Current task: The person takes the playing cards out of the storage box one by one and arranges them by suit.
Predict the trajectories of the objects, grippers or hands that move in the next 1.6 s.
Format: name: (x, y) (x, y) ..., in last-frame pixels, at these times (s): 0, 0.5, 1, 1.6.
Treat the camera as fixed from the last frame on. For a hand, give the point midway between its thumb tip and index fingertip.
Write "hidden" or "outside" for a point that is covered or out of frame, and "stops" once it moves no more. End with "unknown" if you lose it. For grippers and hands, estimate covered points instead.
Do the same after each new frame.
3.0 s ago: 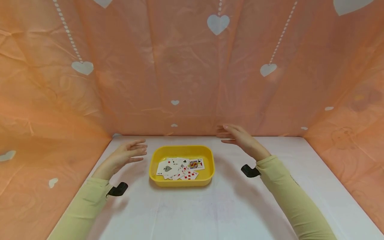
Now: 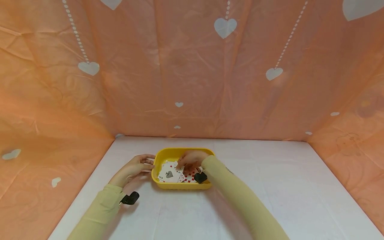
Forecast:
ace of spades card: (169, 174) (173, 171) (181, 163) (201, 146)
right hand: (176, 169) (178, 168) (186, 162) (207, 149)

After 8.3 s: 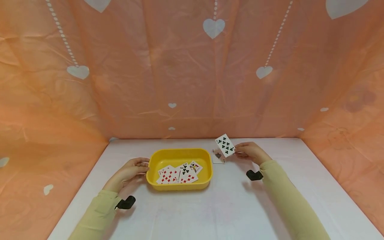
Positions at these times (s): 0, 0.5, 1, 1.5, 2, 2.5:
eight of clubs card: (226, 145) (234, 152) (236, 155) stops
right hand: (232, 150) (239, 156) (241, 158) stops

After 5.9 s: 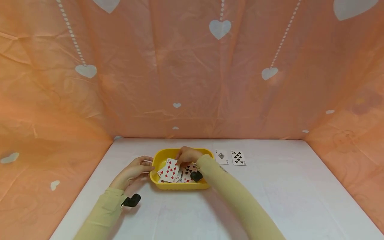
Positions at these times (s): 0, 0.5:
nine of diamonds card: (170, 170) (178, 160)
right hand: (174, 165) (181, 152)

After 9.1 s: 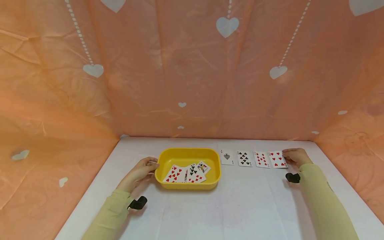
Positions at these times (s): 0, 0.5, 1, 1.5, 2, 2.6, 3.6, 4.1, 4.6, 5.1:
nine of hearts card: (175, 174) (175, 174) (175, 174) (175, 174) (175, 174) (175, 174) (175, 174) (174, 173) (183, 170) (188, 167)
right hand: (281, 154) (282, 154) (282, 152) (261, 134) (217, 131) (186, 146) (177, 164) (176, 168) (185, 162) (191, 159)

